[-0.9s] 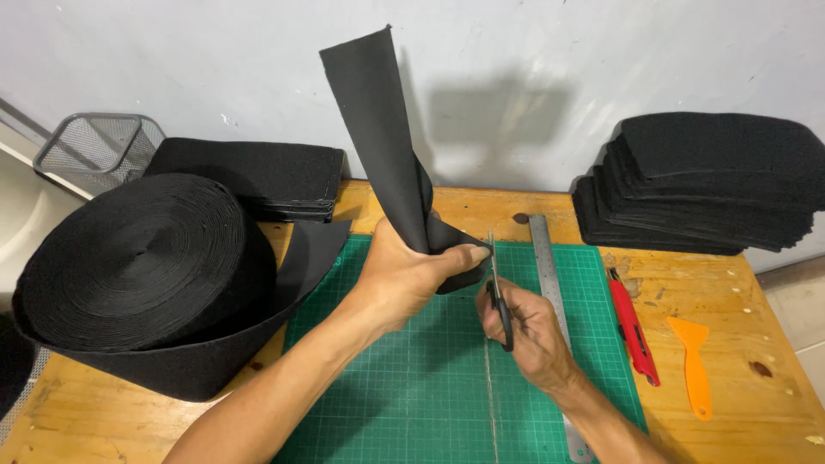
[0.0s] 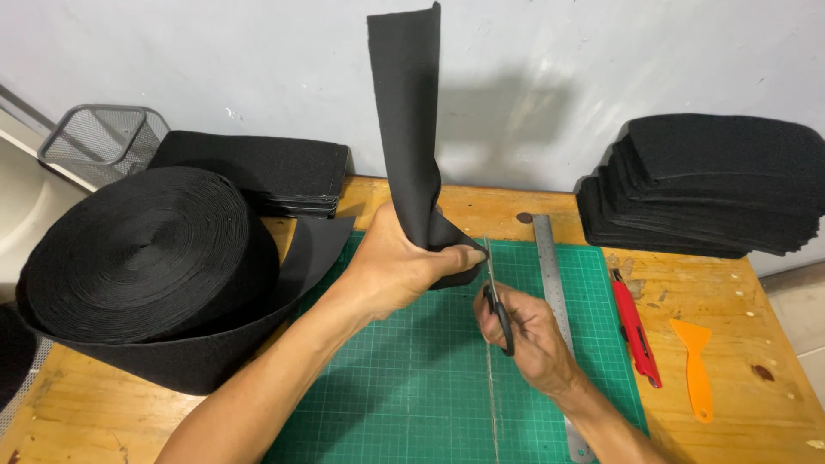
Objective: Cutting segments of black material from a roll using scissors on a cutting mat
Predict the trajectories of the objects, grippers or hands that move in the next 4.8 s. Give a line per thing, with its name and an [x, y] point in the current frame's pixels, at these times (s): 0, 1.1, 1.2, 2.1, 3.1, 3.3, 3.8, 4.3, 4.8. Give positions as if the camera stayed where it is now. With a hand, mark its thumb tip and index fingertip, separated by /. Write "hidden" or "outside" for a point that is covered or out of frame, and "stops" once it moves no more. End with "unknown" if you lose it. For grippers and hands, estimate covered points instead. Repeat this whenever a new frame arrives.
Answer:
black-handled scissors: [495, 296] [487, 300] [486, 299] [480, 301] stops
left hand: [482, 255]/[427, 261] [464, 261]/[424, 258] [465, 259]/[431, 255] [457, 261]/[429, 265] [453, 265]/[423, 257] stops

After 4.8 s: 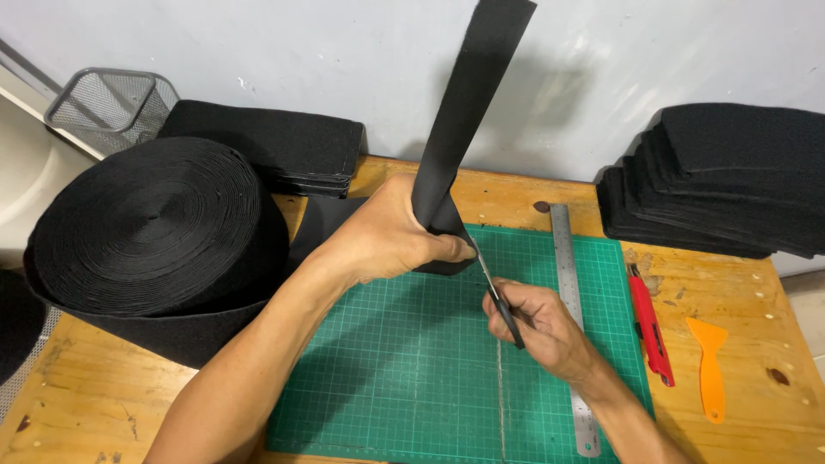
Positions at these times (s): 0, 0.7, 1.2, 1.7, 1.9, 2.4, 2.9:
black fabric strip: [445, 147] [443, 147] [443, 145] [434, 138] [412, 141] [390, 172] [396, 177]
black-handled scissors: [495, 291] [494, 292] [500, 284] [502, 283] [507, 277] [521, 273] [512, 281]
left hand: [471, 254]/[444, 249] [469, 251]/[442, 240] [466, 246]/[449, 235] [471, 238]/[454, 227] [490, 227]/[464, 217] [504, 219]/[487, 216] [507, 225]/[470, 242]
right hand: [490, 310]/[508, 337] [482, 311]/[490, 332] [485, 305]/[502, 330] [486, 299]/[503, 326] [493, 291]/[505, 318] [512, 293]/[506, 313] [497, 295]/[500, 316]

